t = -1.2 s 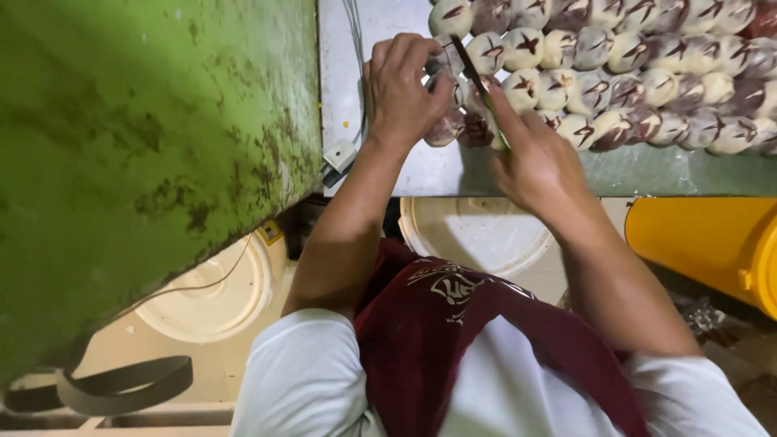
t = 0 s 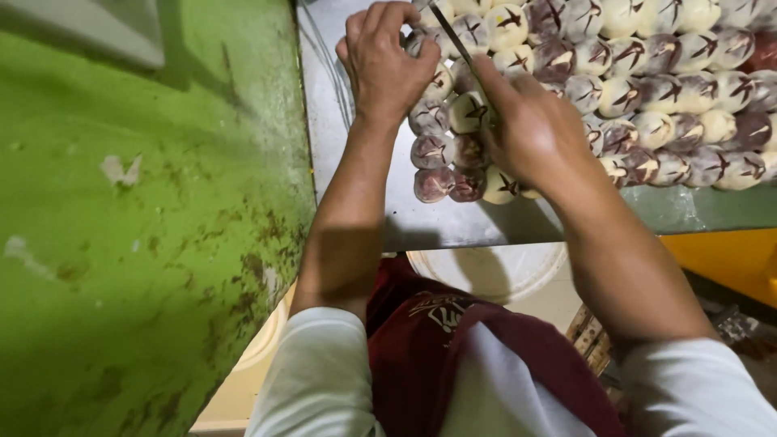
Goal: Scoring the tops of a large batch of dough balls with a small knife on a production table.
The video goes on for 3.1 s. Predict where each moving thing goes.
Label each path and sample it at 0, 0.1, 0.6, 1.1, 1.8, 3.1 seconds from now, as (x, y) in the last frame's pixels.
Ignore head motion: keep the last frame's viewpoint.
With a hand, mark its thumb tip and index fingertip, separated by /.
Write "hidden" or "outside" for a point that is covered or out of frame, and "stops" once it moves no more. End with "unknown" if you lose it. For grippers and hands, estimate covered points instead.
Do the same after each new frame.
small knife with green handle: (469, 63) (465, 44) outside (531, 168) (606, 329) outside
right hand: (493, 125)/(477, 54) (498, 108)/(472, 31) (480, 64)/outside (472, 1)/outside (605, 360)/(612, 311) outside

